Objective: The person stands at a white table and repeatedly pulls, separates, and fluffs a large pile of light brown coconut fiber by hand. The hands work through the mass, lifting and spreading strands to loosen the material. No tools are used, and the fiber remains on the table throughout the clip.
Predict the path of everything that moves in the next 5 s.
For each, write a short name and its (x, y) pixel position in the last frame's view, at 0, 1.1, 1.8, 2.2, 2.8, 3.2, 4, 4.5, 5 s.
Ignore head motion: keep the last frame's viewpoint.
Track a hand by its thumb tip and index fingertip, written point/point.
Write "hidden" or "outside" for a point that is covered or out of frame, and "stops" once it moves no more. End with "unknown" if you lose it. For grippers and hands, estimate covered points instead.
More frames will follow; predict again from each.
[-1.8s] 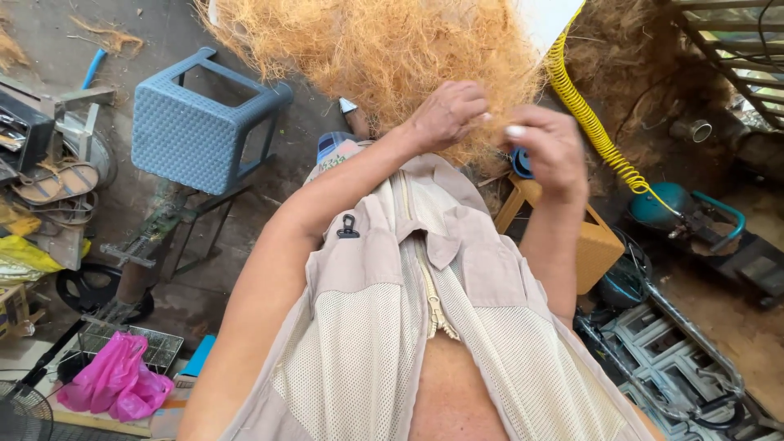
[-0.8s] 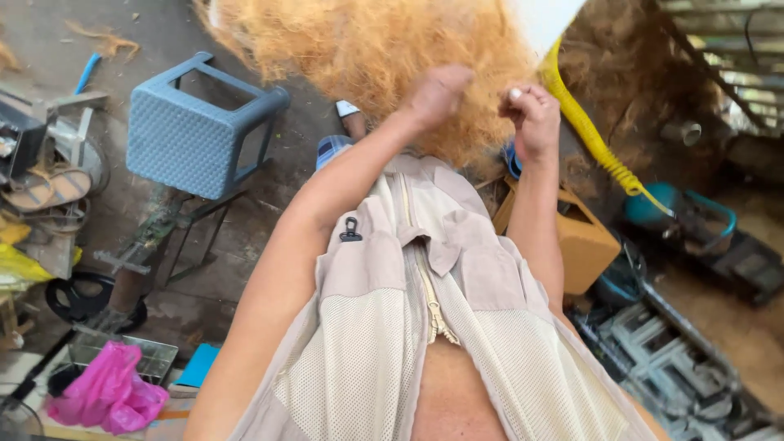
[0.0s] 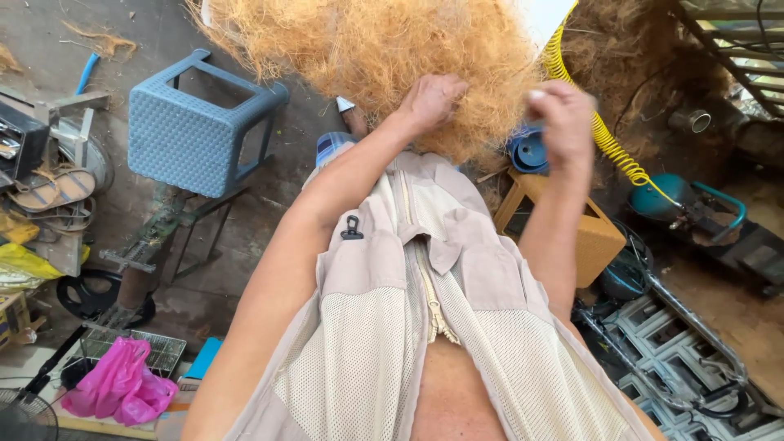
pile of light brown coconut fiber: (392, 55) (392, 52) (382, 51) (383, 45) (381, 48) (354, 26) (336, 9) (335, 9) (321, 7)
left hand: (448, 89)/(459, 98) (465, 85)/(471, 83) (449, 107)/(455, 93) (456, 85)/(461, 54) (462, 30)/(455, 44) (410, 52)/(415, 1) outside outside outside
right hand: (527, 96)/(523, 96) (692, 129)/(673, 127) (470, 15)/(470, 25) (504, 16)/(503, 17) outside unknown

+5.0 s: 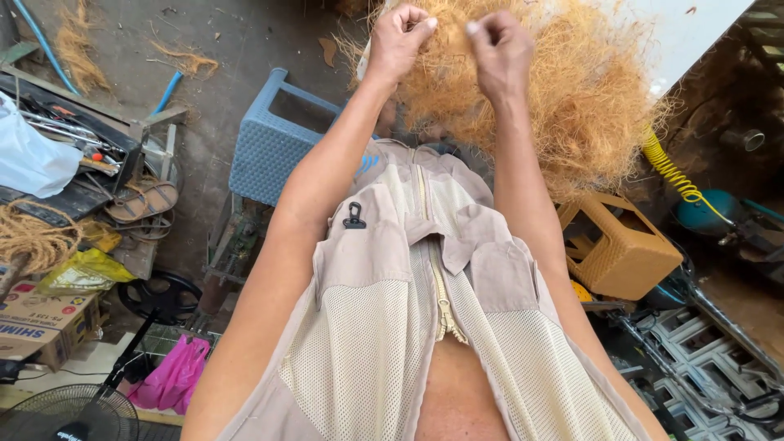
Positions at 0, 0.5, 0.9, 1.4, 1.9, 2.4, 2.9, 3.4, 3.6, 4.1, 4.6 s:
left hand: (436, 17)/(427, 30) (410, 13)/(409, 18) (438, 22)/(434, 31) outside/(394, 8) (424, 11)/outside (385, 39)/(393, 35) (495, 97)/(535, 80) (476, 100)/(479, 83) (464, 123)/(478, 84) (407, 64)/(390, 20) outside
right hand: (481, 15)/(484, 27) (482, 29)/(484, 40) (457, 29)/(464, 36) (479, 36)/(476, 32) (506, 32)/(501, 40) (521, 56)/(519, 55) (535, 86)/(529, 86) (589, 146)/(633, 126) (635, 154)/(668, 122) (582, 166)/(620, 153) (632, 159)/(659, 144)

